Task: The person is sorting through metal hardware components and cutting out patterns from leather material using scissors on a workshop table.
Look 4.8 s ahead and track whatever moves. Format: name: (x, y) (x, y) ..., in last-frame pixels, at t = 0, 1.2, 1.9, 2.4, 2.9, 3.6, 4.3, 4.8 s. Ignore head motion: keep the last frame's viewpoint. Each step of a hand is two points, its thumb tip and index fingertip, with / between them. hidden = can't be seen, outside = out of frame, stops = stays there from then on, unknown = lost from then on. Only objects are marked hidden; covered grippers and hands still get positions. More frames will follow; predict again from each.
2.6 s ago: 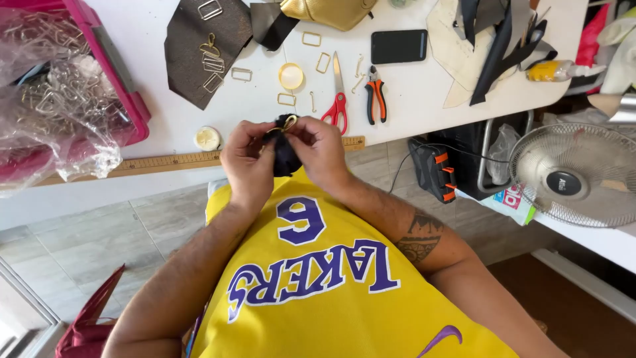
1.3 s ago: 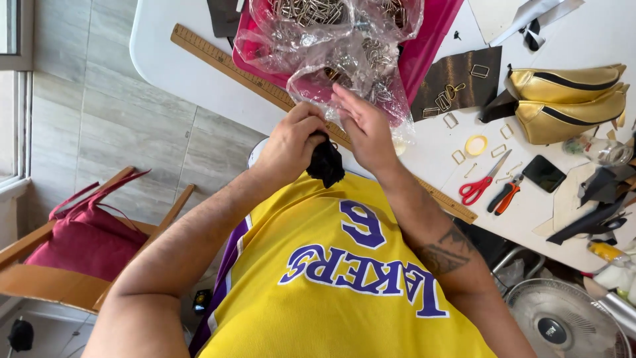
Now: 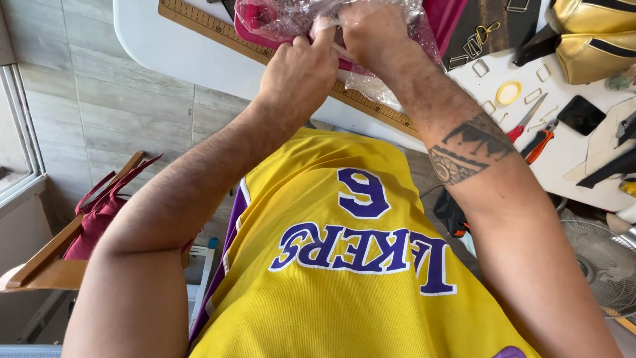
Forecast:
black cloth: hidden hidden hidden hidden hidden (386, 79) (388, 133) (401, 117)
clear plastic bag of gold hardware: (343, 25) (353, 39) (345, 42) (370, 41) (395, 55) (476, 68) (625, 104) (587, 115)
left hand: (320, 60)/(322, 43) (317, 80)/(317, 78) (309, 82)/(308, 80) (326, 78)/(330, 70) (349, 76)/(349, 77) (392, 114)/(409, 98) (414, 108)/(417, 100) (451, 74)/(469, 74)
right hand: (354, 25)/(350, 31) (383, 30)/(375, 30) unknown

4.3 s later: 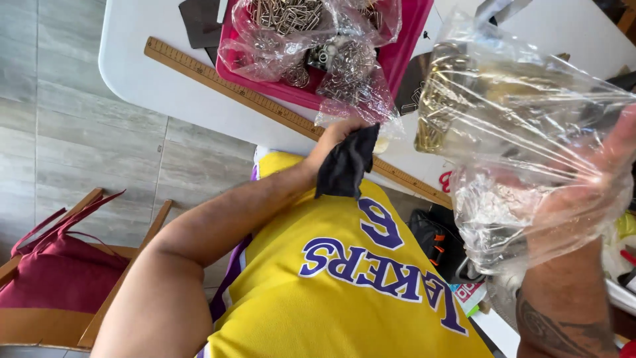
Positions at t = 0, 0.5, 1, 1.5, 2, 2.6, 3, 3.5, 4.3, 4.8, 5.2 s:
black cloth: (347, 164) (357, 150) (356, 159) (338, 158) (339, 147) (344, 136) (336, 119) (321, 119) (281, 139) (286, 148) (261, 161)
gold swivel clasp: hidden hidden hidden hidden hidden hidden (380, 132) (363, 134) hidden hidden hidden
clear plastic bag of gold hardware: (517, 139) (489, 142) (503, 151) (490, 139) (483, 138) (463, 137) (445, 125) (452, 123) (374, 90) (358, 74) (348, 79)
left hand: (367, 143)/(369, 137) (394, 115)/(409, 117) (417, 135)/(441, 107) (402, 137)/(428, 106) (412, 119)/(426, 135) (397, 137)/(420, 114) (396, 94)/(405, 104) (378, 109)/(396, 98) (333, 106)/(354, 106) (323, 125)/(326, 100) (297, 145)/(298, 116)
right hand: (556, 171)/(624, 140) (443, 174)/(565, 161) (477, 173)/(600, 171) (512, 158)/(549, 121) (434, 181)/(469, 144) (429, 170)/(433, 137) (428, 153)/(435, 132) (441, 151)/(446, 129) (400, 126)/(427, 54) (420, 102)/(421, 26) (329, 152)/(342, 114)

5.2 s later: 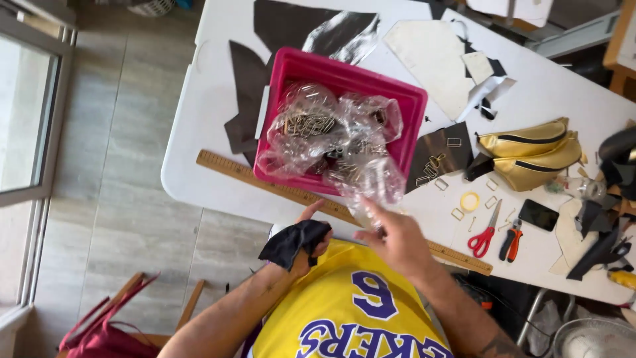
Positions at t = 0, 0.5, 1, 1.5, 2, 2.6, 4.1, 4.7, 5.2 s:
black cloth: (295, 243) (307, 202) (314, 175) (314, 103) (307, 128) (295, 180) (495, 263) (497, 228) (499, 212)
clear plastic bag of gold hardware: (368, 177) (349, 171) stops
clear plastic bag of silver buckles: (303, 124) (303, 124) (305, 121) (319, 83) (317, 89) (311, 103) stops
left hand: (327, 227)/(326, 200) (319, 177)/(304, 139) (297, 147)/(299, 152) (294, 77)/(296, 82) (300, 105)/(302, 102) (278, 143)/(277, 144) (469, 247)/(472, 231) (490, 233)/(495, 229) (490, 207)/(496, 207)
right hand: (357, 235)/(366, 201) (373, 231)/(377, 209) (387, 242)/(386, 231) (388, 216)/(389, 217) (400, 202)/(407, 200) (336, 185)/(331, 182) (518, 269)/(521, 267) (501, 243)/(508, 237) (489, 235)/(490, 230)

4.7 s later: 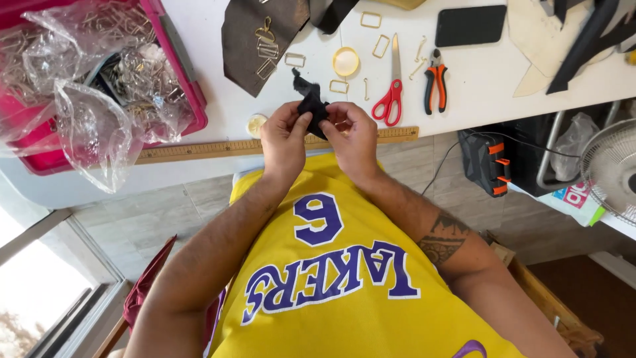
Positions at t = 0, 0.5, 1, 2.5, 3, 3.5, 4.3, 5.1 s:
black cloth: (311, 105) (295, 82) (297, 81) (305, 103) (305, 94) (304, 110) (316, 110) (323, 98)
gold swivel clasp: hidden (312, 104) (312, 94) (323, 91) (306, 83) (304, 92) (324, 116) (330, 102)
left hand: (308, 116)/(310, 107) (281, 85)/(285, 80) (304, 105)/(304, 92) (297, 109)/(298, 100) (312, 95)/(312, 87) (309, 108)/(312, 103) (311, 114)/(316, 113) (314, 108)/(317, 98)
right hand: (324, 123)/(328, 111) (315, 117)/(320, 108) (323, 100)/(323, 92) (331, 93)/(326, 85) (317, 89)/(308, 81) (317, 91)/(308, 87) (319, 128)/(320, 123) (330, 112)/(325, 121)

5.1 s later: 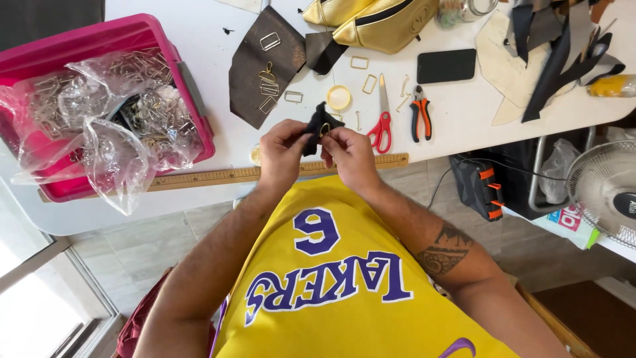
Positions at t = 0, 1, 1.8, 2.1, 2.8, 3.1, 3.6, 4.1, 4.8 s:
black cloth: (318, 126) (304, 124) (250, 53) stops
gold swivel clasp: (325, 130) (324, 122) (316, 150) (313, 135) stops
small round jar: (257, 154) (257, 154) (260, 157) (261, 158) (277, 153) (284, 166) (290, 168) (293, 166) (265, 146)
round yellow lid: (339, 97) (339, 97) (339, 97) (339, 97) (301, 146) (291, 163) (298, 166) (299, 163) (265, 143)
left hand: (311, 136)/(313, 128) (309, 137)/(310, 132) (267, 119)/(246, 90) (274, 174)/(250, 142) (280, 166)/(271, 142) (293, 175)/(285, 152) (298, 176)/(291, 157) (296, 173)/(293, 154) (265, 156)/(253, 138)
right hand: (325, 139)/(320, 147) (320, 132)/(317, 149) (319, 157)/(320, 162) (335, 142)/(344, 146) (310, 156)/(298, 132) (299, 176)/(286, 153) (292, 157)/(301, 151) (294, 164)/(299, 153) (345, 114)/(347, 117)

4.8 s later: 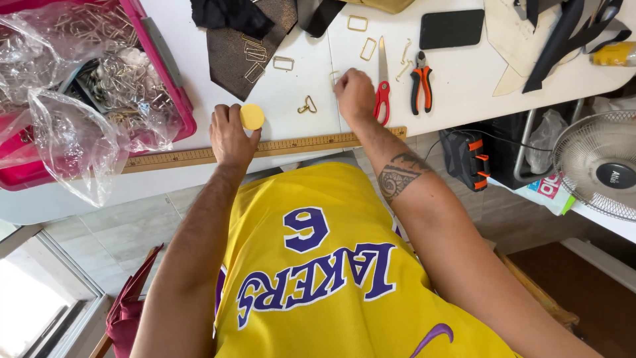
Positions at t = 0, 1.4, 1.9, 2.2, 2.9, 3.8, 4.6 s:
gold swivel clasp: (307, 105) (265, 69) (197, 12) (197, 6) (197, 6) (197, 6) hidden
gold rectangular ring: (336, 80) (367, 49) stops
left hand: (252, 131)/(238, 110) (267, 78)/(261, 67) (213, 24)/(184, 4) (273, 81)/(285, 73) (318, 143)/(331, 133) (425, 135)/(421, 130) (514, 121)/(510, 118)
right hand: (340, 82)/(341, 85) (375, 144)/(376, 155) (375, 151)/(373, 157) (366, 162)/(361, 168) (377, 155)/(373, 154) (560, 78)/(557, 64) outside

